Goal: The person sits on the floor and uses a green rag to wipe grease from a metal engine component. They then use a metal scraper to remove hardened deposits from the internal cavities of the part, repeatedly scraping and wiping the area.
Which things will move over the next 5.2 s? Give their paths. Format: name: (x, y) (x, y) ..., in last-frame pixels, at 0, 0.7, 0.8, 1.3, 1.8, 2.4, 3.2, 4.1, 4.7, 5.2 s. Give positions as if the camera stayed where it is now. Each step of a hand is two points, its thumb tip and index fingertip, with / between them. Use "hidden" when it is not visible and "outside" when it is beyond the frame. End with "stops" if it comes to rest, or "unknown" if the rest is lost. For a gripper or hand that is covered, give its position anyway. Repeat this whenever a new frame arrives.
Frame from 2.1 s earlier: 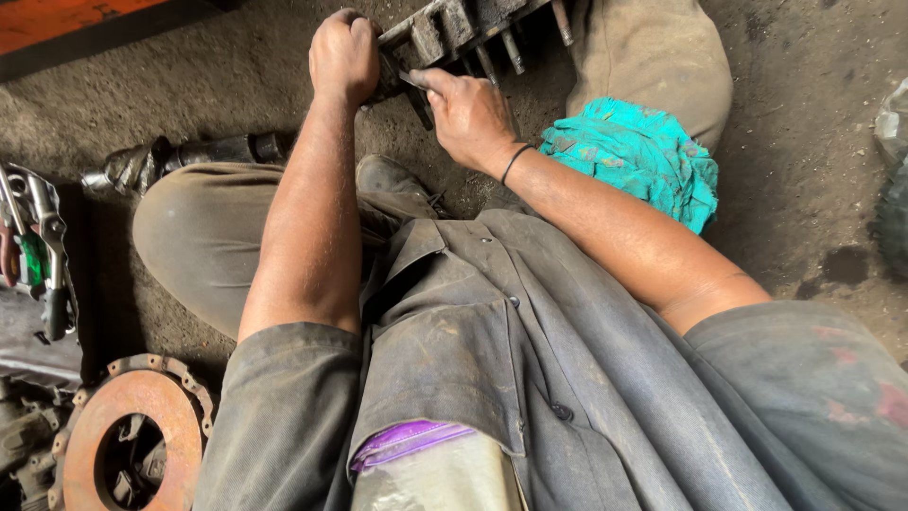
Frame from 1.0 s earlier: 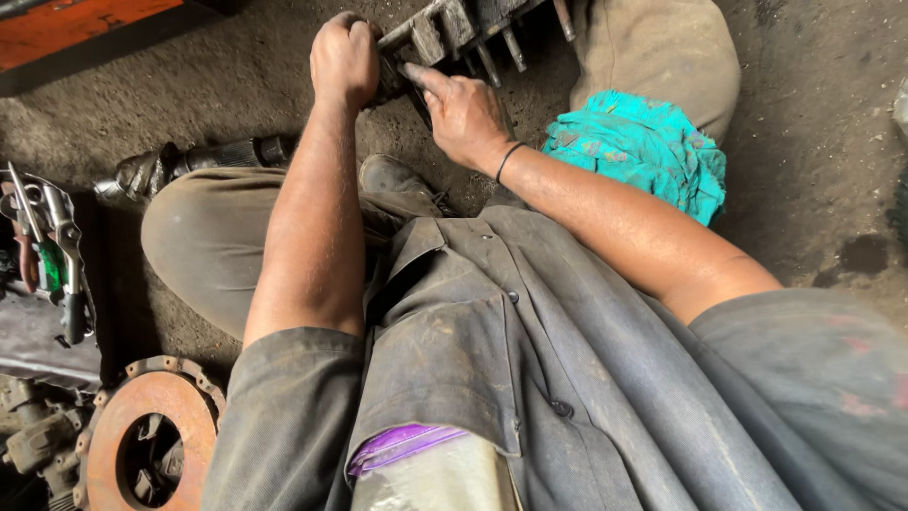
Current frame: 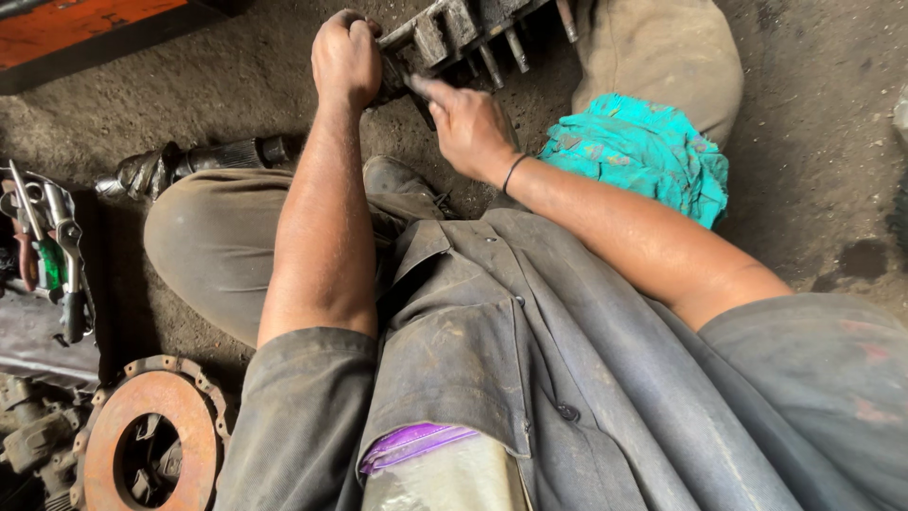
metal engine cover with studs: (464, 28) (463, 30) (463, 32) (469, 30) (468, 28) (471, 29) (505, 7) (465, 12) (473, 27) outside
flat metal scraper: (406, 80) (405, 82) (402, 75) (407, 72) (405, 76) (419, 66) (568, 32) hidden hidden (440, 90)
green rag: (638, 156) (638, 156) (638, 156) (638, 156) (638, 156) (638, 156) (638, 156) (638, 156) (663, 183) (457, 63)
left hand: (356, 25)/(369, 25) (354, 29)/(368, 30) (360, 31)/(371, 33) (363, 29)/(373, 31) (362, 29)/(374, 32) (361, 31)/(374, 35) (465, 3)/(432, 9) outside (450, 2)/(435, 19) outside
right hand: (436, 106)/(419, 84) (428, 104)/(409, 78) (426, 96)/(411, 69) (432, 98)/(418, 74) (428, 99)/(413, 72) (430, 74)/(416, 48) (537, 29)/(549, 44) outside (593, 148)/(600, 128) (478, 117)/(458, 78)

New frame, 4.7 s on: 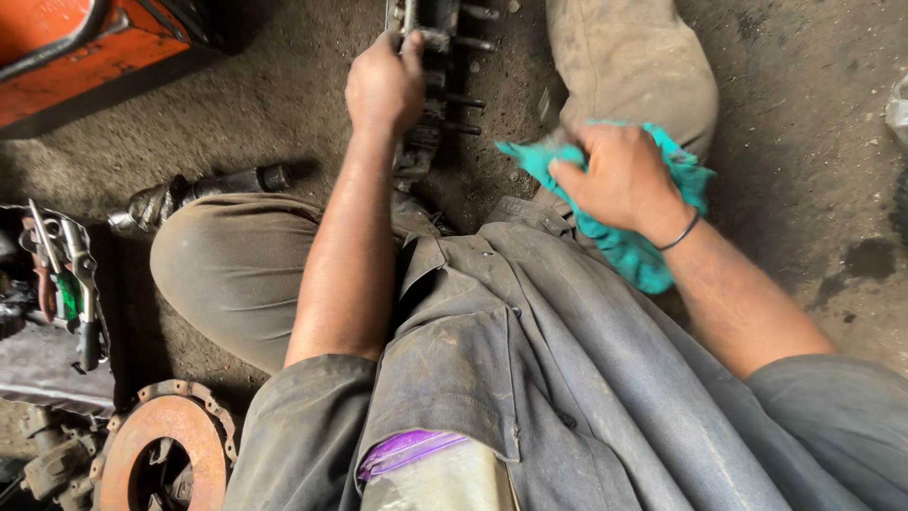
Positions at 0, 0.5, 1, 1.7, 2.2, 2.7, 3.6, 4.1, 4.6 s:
metal engine cover with studs: (430, 64) (410, 37) (426, 64) outside (393, 52) stops
flat metal scraper: hidden (411, 118) (554, 50) hidden hidden (406, 89) hidden hidden outside
green rag: (624, 199) (421, 95) (513, 98) (469, 95) (412, 119) (265, 280) (327, 376) stops
left hand: (414, 35)/(403, 50) (393, 26)/(387, 31) (410, 26)/(383, 25) (425, 53)/(374, 14) (412, 90)/(433, 88) (257, 257)/(254, 226) outside outside unknown
right hand: (557, 167)/(564, 147) (450, 141)/(428, 105) (533, 101)/(524, 84) (501, 98)/(491, 73) (428, 114)/(416, 68) (396, 117)/(375, 71) outside outside/(434, 3) outside/(451, 5)

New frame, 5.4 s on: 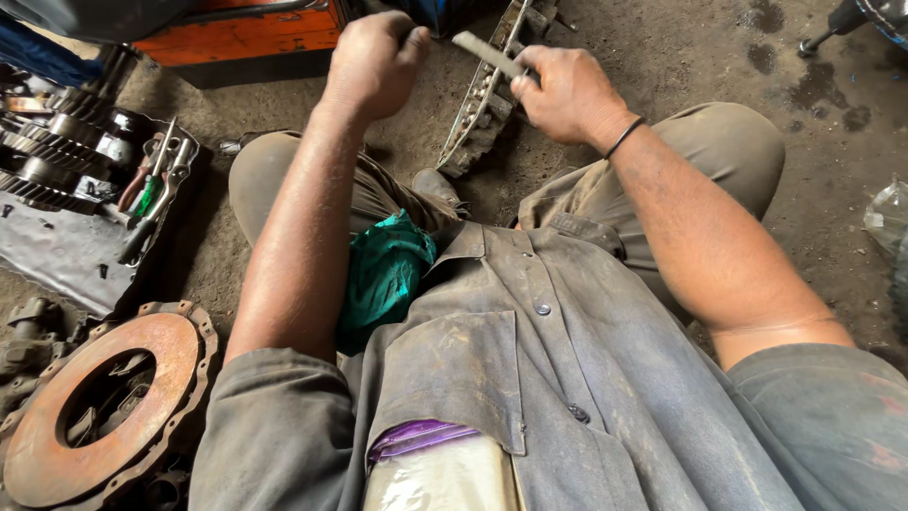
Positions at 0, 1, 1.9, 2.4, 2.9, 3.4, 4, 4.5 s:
metal engine cover with studs: (490, 92) (508, 36) (453, 25) (520, 50) (542, 50) (559, 60) (555, 19) (553, 19)
flat metal scraper: (491, 55) (616, 5) (514, 85) (569, 98) (565, 83) (546, 105) (529, 114) (530, 106)
left hand: (427, 29)/(420, 42) (492, 90)/(479, 86) (442, 137)/(430, 130) (508, 155)/(493, 149) (500, 180)/(489, 176) (521, 57)/(508, 30) (513, 92)/(500, 89) (506, 92)/(506, 93)
right hand: (519, 82)/(524, 78) (594, 20)/(599, 27) (502, 98)/(507, 111) (547, 104)/(548, 109) (552, 108)/(555, 99) (545, 115)/(536, 114) (527, 118)/(543, 123) (535, 114)/(551, 122)

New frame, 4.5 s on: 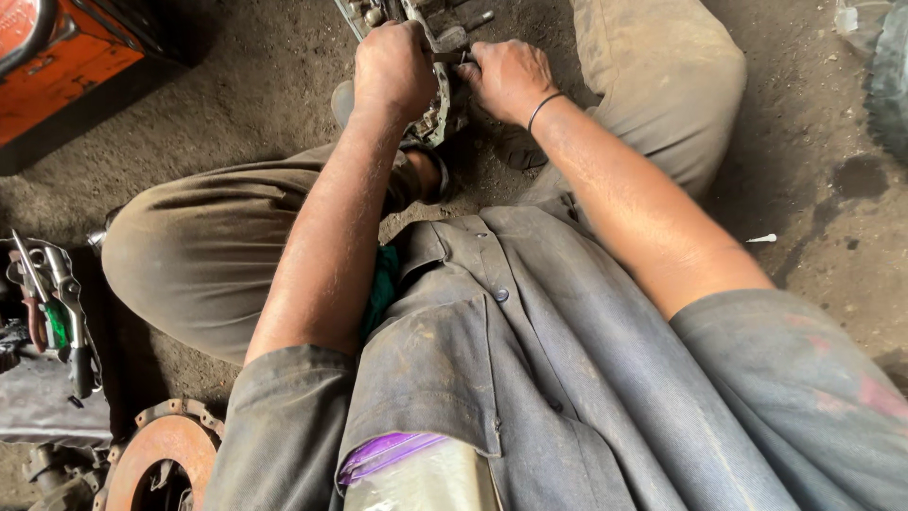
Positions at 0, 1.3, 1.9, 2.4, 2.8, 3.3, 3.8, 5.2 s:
metal engine cover with studs: (418, 21) outside outside stops
flat metal scraper: (451, 58) (458, 73) (451, 73) (454, 82) (448, 78) (447, 71) (449, 79) (460, 84)
left hand: (419, 56)/(418, 56) (417, 48)/(409, 50) (420, 43)/(415, 44) (439, 50)/(426, 47) (427, 44)/(429, 45) (432, 36)/(434, 36) (440, 40)/(437, 43) (454, 42)/(452, 41)
right hand: (461, 68)/(482, 66) (469, 81)/(479, 84) (458, 87)/(470, 104) (457, 93)/(464, 117) (472, 113)/(479, 118) (459, 106)/(474, 115) (450, 103)/(463, 119) (461, 98)/(470, 125)

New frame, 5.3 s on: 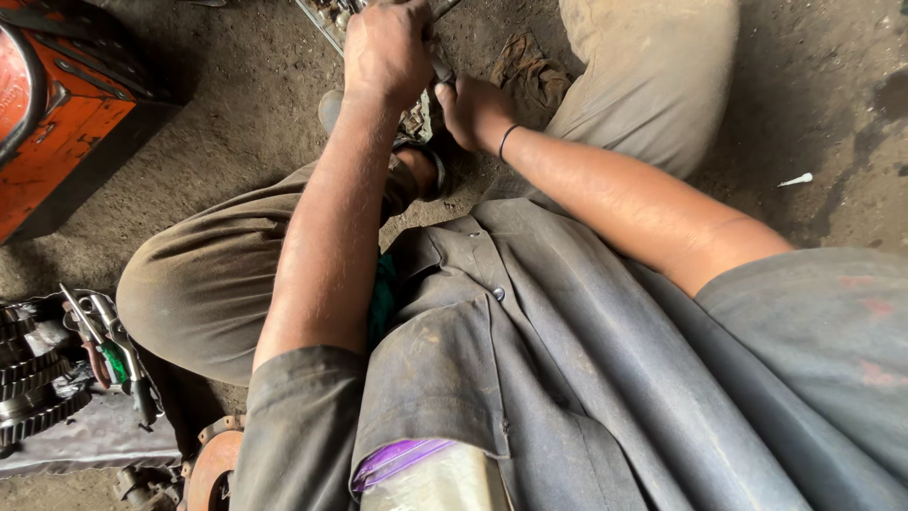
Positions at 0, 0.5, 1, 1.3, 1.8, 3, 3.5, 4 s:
flat metal scraper: (440, 68) (442, 88) (447, 98) (446, 88) (445, 88) (438, 87) hidden hidden
left hand: (422, 38)/(422, 35) (422, 61)/(423, 57) (428, 63)/(426, 58) (430, 52)/(424, 47) (420, 48)/(421, 48) (411, 44)/(416, 38) (430, 39)/(419, 32) (441, 35)/(428, 14)
right hand: (441, 88)/(458, 109) (440, 105)/(459, 111) (443, 111)/(458, 113) (442, 100)/(461, 108) (442, 106)/(461, 115) (437, 107)/(458, 124) (441, 109)/(454, 111) (449, 92)/(468, 102)

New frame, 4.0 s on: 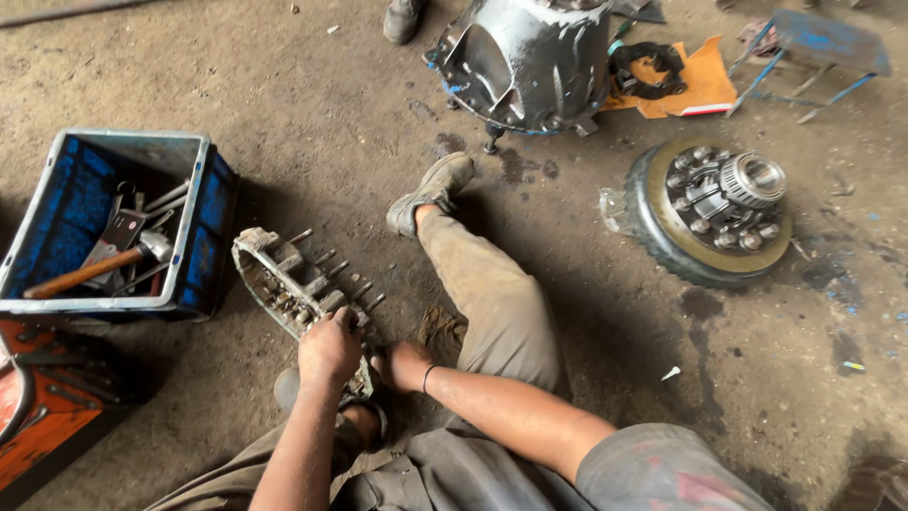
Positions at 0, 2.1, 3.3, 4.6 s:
metal engine cover with studs: (301, 295) (257, 320) (281, 332) (294, 325)
left hand: (361, 331)/(351, 320) (212, 305)/(193, 294) (211, 301)/(181, 285) (231, 299)/(230, 305)

